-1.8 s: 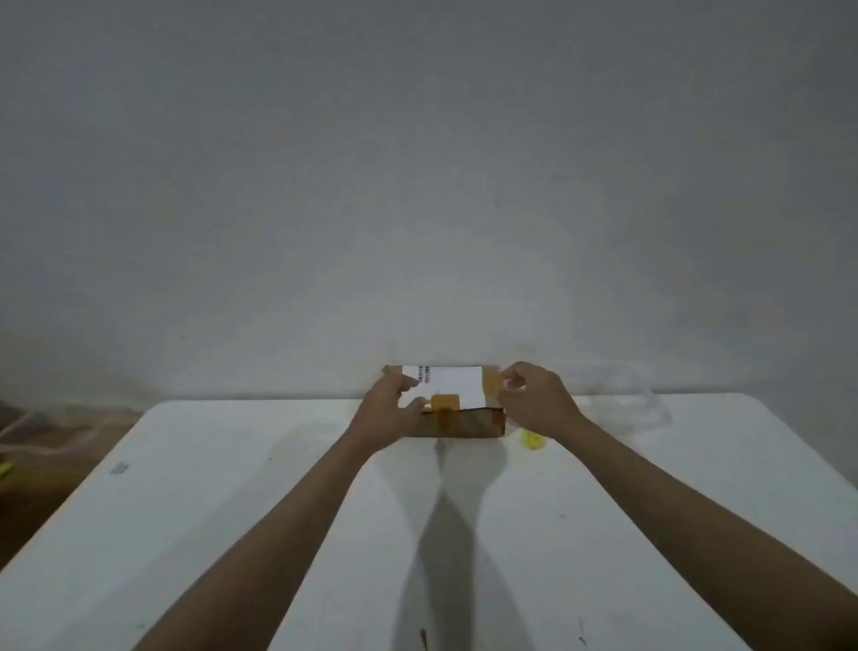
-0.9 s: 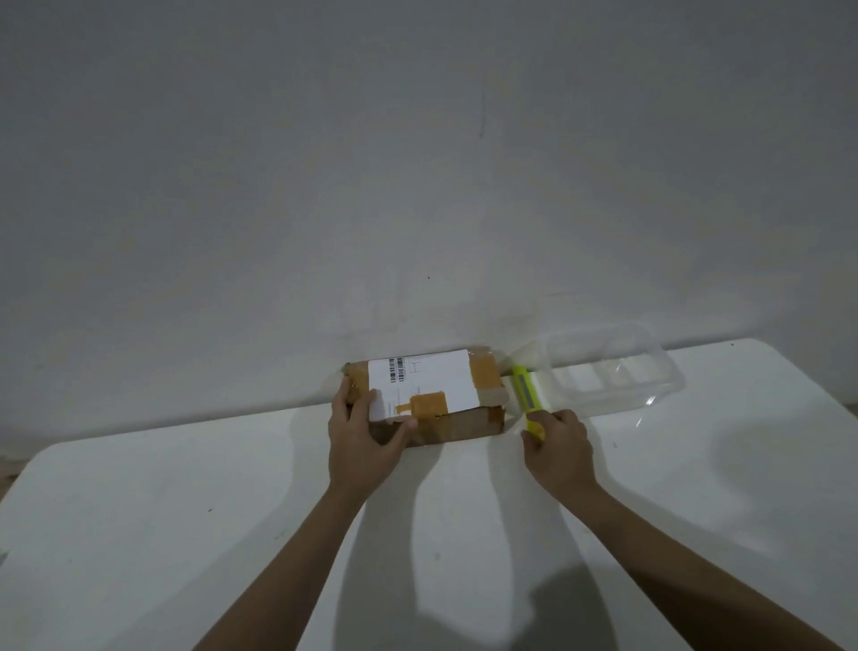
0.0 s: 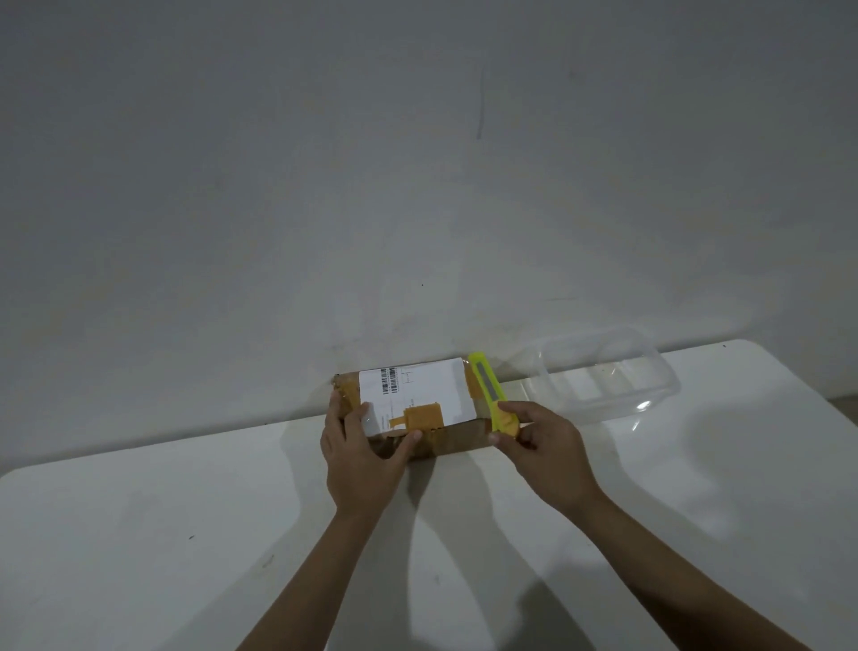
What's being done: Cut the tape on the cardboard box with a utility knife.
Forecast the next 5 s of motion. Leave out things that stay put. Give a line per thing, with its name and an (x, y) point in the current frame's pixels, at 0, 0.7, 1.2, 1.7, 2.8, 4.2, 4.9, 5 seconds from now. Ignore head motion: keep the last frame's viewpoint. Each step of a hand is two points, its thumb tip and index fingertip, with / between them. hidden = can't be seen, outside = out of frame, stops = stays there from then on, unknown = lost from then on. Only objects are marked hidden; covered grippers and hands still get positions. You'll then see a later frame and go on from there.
cardboard box with white label: (413, 407) (413, 408) (414, 440) (420, 522) stops
yellow-green utility knife: (493, 395) (486, 392) (493, 414) (527, 476) (559, 475) (570, 488) (577, 501) (576, 502)
left hand: (417, 434)/(367, 405) (403, 431)/(373, 405) (398, 468)/(366, 433) (399, 574)/(363, 528) (495, 528)/(477, 464) stops
right hand: (492, 434)/(496, 405) (477, 397)/(473, 373) (476, 431)/(478, 385) (515, 518)/(514, 461) (564, 494)/(551, 464) (582, 506)/(559, 490) (591, 519)/(566, 506) (590, 522)/(565, 508)

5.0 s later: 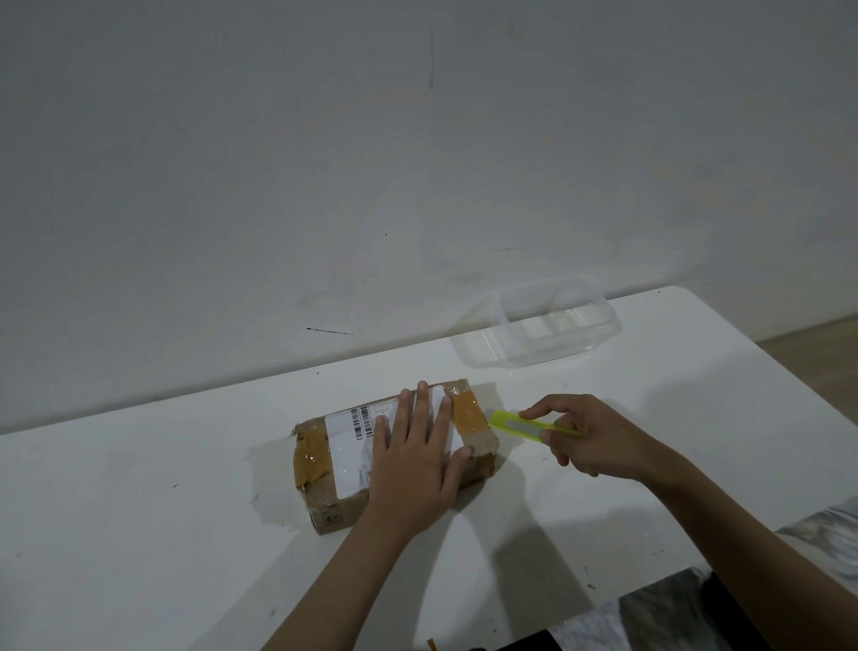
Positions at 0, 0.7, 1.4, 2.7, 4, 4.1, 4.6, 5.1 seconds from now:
cardboard box with white label: (394, 454) (379, 444) (376, 467) (378, 467) (380, 465) (380, 464) (380, 453) (386, 453)
yellow-green utility knife: (534, 428) (543, 425) (500, 423) (456, 453) (459, 480) (468, 474) (484, 448) (507, 446)
left hand: (461, 442)/(442, 399) (450, 420)/(425, 373) (402, 429)/(355, 385) (403, 452)/(386, 398) (406, 446)/(386, 398) (408, 442)/(384, 397) (395, 497)/(379, 418) (455, 457)/(392, 479)
right hand: (542, 429)/(521, 420) (555, 431)/(536, 409) (511, 429)/(492, 409) (465, 455)/(445, 434) (464, 484)/(445, 465) (473, 479)/(454, 460) (493, 456)/(477, 432) (514, 458)/(495, 429)

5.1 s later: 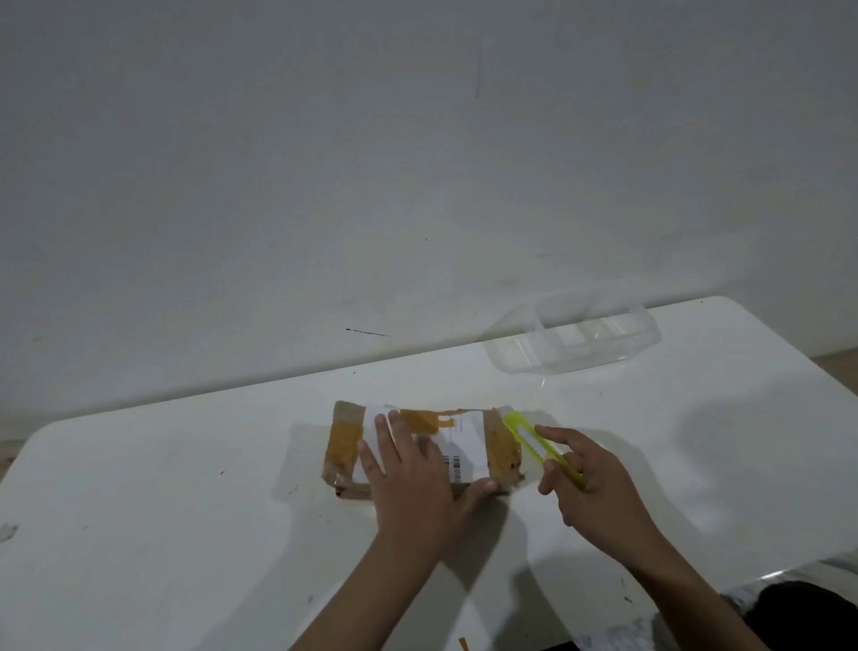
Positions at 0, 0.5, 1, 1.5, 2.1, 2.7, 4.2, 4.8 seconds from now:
yellow-green utility knife: (543, 450) (560, 453) (547, 442) (539, 439) (525, 432) (536, 437) (541, 440) (545, 452)
left hand: (491, 458)/(426, 477) (505, 465)/(459, 410) (511, 465)/(461, 398) (508, 464)/(493, 425) (513, 468)/(496, 420) (512, 461)/(497, 415) stops
right hand: (550, 462)/(531, 432) (568, 467)/(547, 434) (552, 445)/(532, 410) (545, 449)/(526, 419) (531, 458)/(520, 430) (546, 452)/(529, 423) (555, 456)/(544, 446) (559, 472)/(546, 458)

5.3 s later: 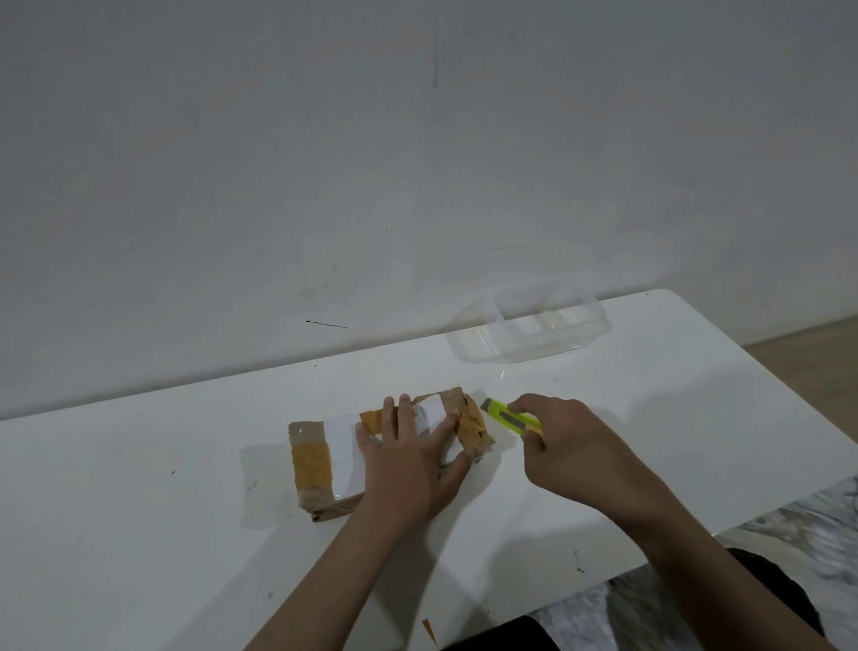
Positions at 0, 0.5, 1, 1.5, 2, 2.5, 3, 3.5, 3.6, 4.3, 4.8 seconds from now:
cardboard box with white label: (387, 452) (387, 453) (388, 451) (387, 453) (388, 449) (372, 432) (351, 404) (358, 408) (358, 407) (344, 414) (347, 410)
yellow-green utility knife: (520, 421) (493, 423) (500, 423) (509, 424) (529, 414) (497, 401) (465, 407) (439, 412) (434, 410) (452, 382) (468, 357)
left hand: (472, 450)/(455, 403) (471, 448)/(454, 404) (468, 445)/(452, 405) (468, 447)/(454, 405) (469, 454)/(458, 406) (421, 469)/(413, 412) (411, 441)/(376, 402) (356, 452)/(339, 411) (373, 445)/(336, 404) (326, 448)/(312, 396) (330, 441)/(314, 401)
right hand: (529, 429)/(506, 404) (504, 444)/(499, 436) (509, 435)/(495, 417) (511, 422)/(501, 409) (531, 416)/(525, 406) (515, 413)/(493, 384) (469, 411)/(460, 388) (442, 417)/(432, 394) (439, 416)/(427, 393) (451, 394)/(446, 370) (464, 371)/(473, 361)

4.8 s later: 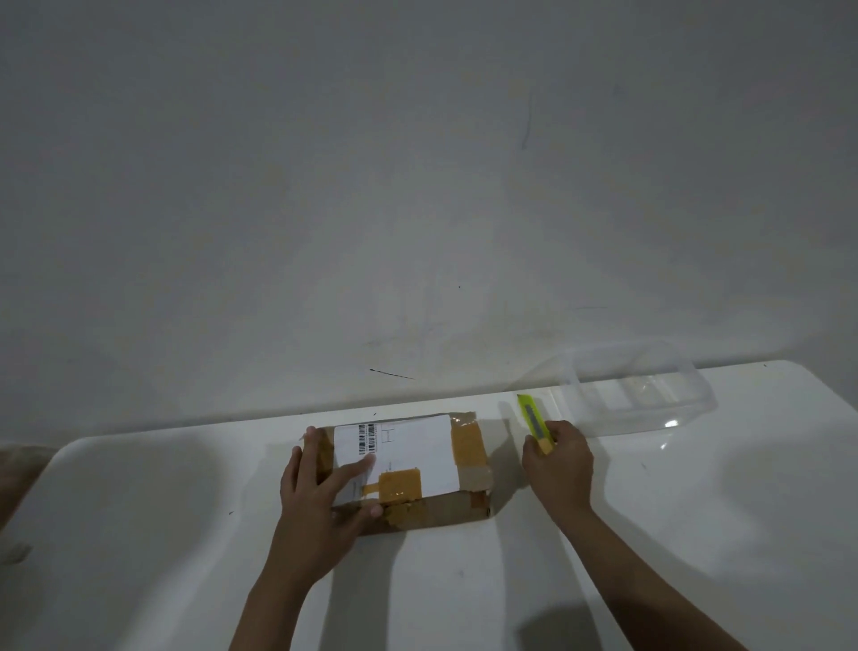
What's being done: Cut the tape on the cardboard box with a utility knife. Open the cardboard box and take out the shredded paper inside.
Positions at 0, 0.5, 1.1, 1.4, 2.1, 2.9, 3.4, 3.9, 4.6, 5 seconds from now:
cardboard box with white label: (399, 472) (399, 472) (399, 470) (396, 470) (397, 466) (411, 503) (412, 506) (416, 510) (410, 507) (410, 507)
bunch of shredded paper: hidden hidden hidden hidden (367, 496) (367, 496) (367, 496) (367, 496) (394, 514) (393, 500)
left hand: (380, 508)/(368, 459) (383, 506)/(370, 456) (369, 513)/(306, 447) (367, 507)/(297, 445) (369, 499)/(304, 418) (373, 485)/(351, 431) (367, 473)/(361, 430) (376, 486)/(362, 424) (402, 498)/(383, 456) (411, 499)/(395, 458)
right hand: (531, 440)/(542, 429) (523, 438)/(541, 419) (455, 492)/(467, 436) (455, 470)/(472, 434) (458, 418)/(467, 386) (449, 478)/(464, 418) (447, 457)/(455, 417) (442, 462)/(455, 423) (432, 487)/(433, 445) (420, 499)/(426, 454)

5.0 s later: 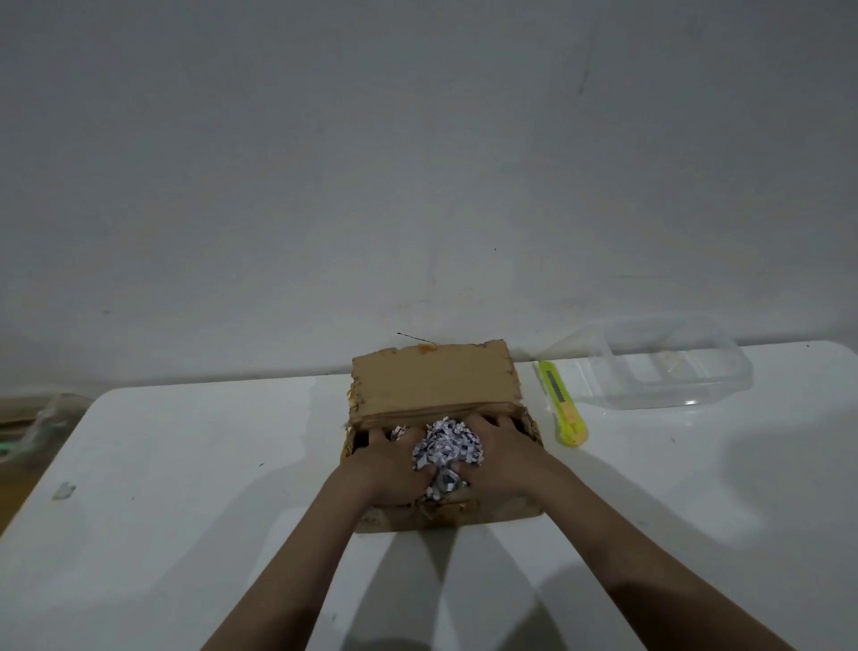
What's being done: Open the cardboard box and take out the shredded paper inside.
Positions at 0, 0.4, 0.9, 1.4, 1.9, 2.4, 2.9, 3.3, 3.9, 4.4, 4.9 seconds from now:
bunch of shredded paper: (445, 454) (443, 451) (444, 449) (454, 454) (447, 461) (445, 477) (450, 491) (447, 486) (449, 490) (456, 490) (444, 511)
left hand: (439, 461)/(422, 421) (442, 471)/(425, 426) (445, 466)/(426, 428) (443, 476)/(435, 437) (453, 504)/(422, 442) (460, 518)/(434, 456) (452, 506)/(433, 452) (449, 505)/(440, 451) (454, 502)/(442, 456) (460, 512)/(435, 443) (437, 524)/(428, 449)
right hand: (447, 461)/(453, 418) (443, 463)/(446, 426) (446, 466)/(444, 433) (452, 467)/(445, 444) (456, 483)/(446, 442) (458, 491)/(447, 444) (460, 487)/(453, 445) (462, 503)/(449, 449) (458, 499)/(451, 446) (460, 505)/(446, 445) (454, 510)/(444, 448)

